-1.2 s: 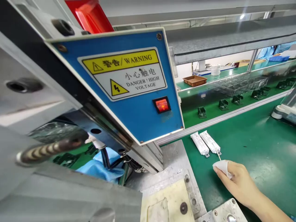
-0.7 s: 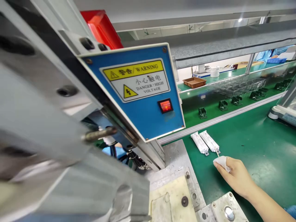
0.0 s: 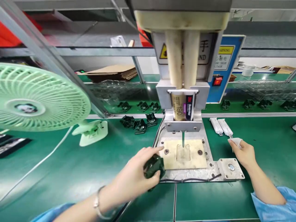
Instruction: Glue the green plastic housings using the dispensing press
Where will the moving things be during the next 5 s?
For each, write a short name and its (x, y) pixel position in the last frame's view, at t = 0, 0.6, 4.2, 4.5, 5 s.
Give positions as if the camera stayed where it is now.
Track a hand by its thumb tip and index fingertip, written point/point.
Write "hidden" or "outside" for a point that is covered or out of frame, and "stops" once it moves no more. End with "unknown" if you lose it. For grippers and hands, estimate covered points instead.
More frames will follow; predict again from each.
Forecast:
white wiping cloth: (236, 142) (236, 142) (221, 134) (232, 131) (222, 135)
green plastic housing: (154, 167) (171, 173) (184, 153) stops
left hand: (154, 168)/(162, 148) (174, 188)/(175, 155) unknown
right hand: (229, 141)/(230, 145) (229, 141)/(231, 145) (208, 135)/(211, 137) (225, 127)/(229, 133) (214, 137)/(218, 139)

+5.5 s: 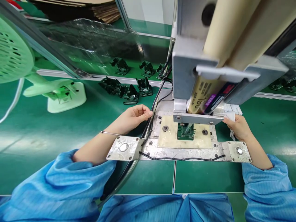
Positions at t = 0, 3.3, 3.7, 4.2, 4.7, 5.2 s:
white wiping cloth: (230, 118) (220, 116) (221, 116) (228, 124) (236, 132) (244, 141)
right hand: (220, 117)/(222, 119) (216, 118)/(217, 122) (216, 117)/(214, 119) unknown

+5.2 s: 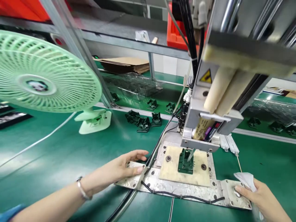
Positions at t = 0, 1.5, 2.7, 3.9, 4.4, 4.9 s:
white wiping cloth: (246, 181) (222, 150) (224, 151) (224, 150) (222, 151) outside
green plastic housing: (186, 162) (186, 162) (186, 162) (186, 162) (185, 167) outside
left hand: (146, 162)/(149, 154) (162, 133)/(159, 137) (163, 134)/(161, 137) (168, 141)/(166, 131) (191, 168)/(190, 158) (183, 199)/outside
right hand: (235, 179)/(236, 180) (215, 150)/(216, 152) (216, 151)/(218, 152) (216, 151)/(218, 154) (215, 151)/(216, 153) outside

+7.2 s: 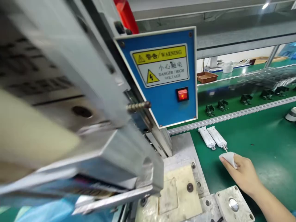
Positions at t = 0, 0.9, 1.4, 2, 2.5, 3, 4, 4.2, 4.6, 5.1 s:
white wiping cloth: (228, 159) (227, 159) (229, 158) (230, 159) (243, 180) (210, 154) stops
right hand: (221, 158)/(228, 169) (221, 158)/(229, 169) (222, 159)/(227, 165) (222, 160)/(226, 164) (233, 192)/(237, 186) (200, 155)/(211, 157) (203, 157)/(208, 158) stops

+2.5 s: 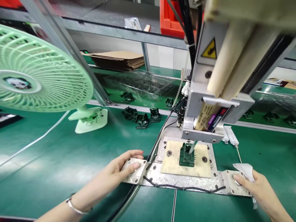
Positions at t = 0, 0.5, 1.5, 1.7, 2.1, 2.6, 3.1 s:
white wiping cloth: (245, 171) (224, 143) stops
left hand: (141, 161)/(143, 154) (163, 130)/(159, 133) stops
right hand: (235, 175)/(236, 174) (217, 140)/(222, 146) (216, 143)/(217, 147) stops

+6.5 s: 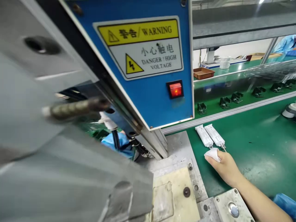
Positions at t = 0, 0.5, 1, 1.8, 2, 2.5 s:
white wiping cloth: (212, 154) (212, 154) (214, 153) (218, 153) (233, 167) (237, 175)
right hand: (206, 156)/(208, 162) (206, 156)/(209, 163) (208, 157)/(209, 157) (210, 156)/(213, 157) (223, 171)/(225, 170) (226, 185)/(233, 182)

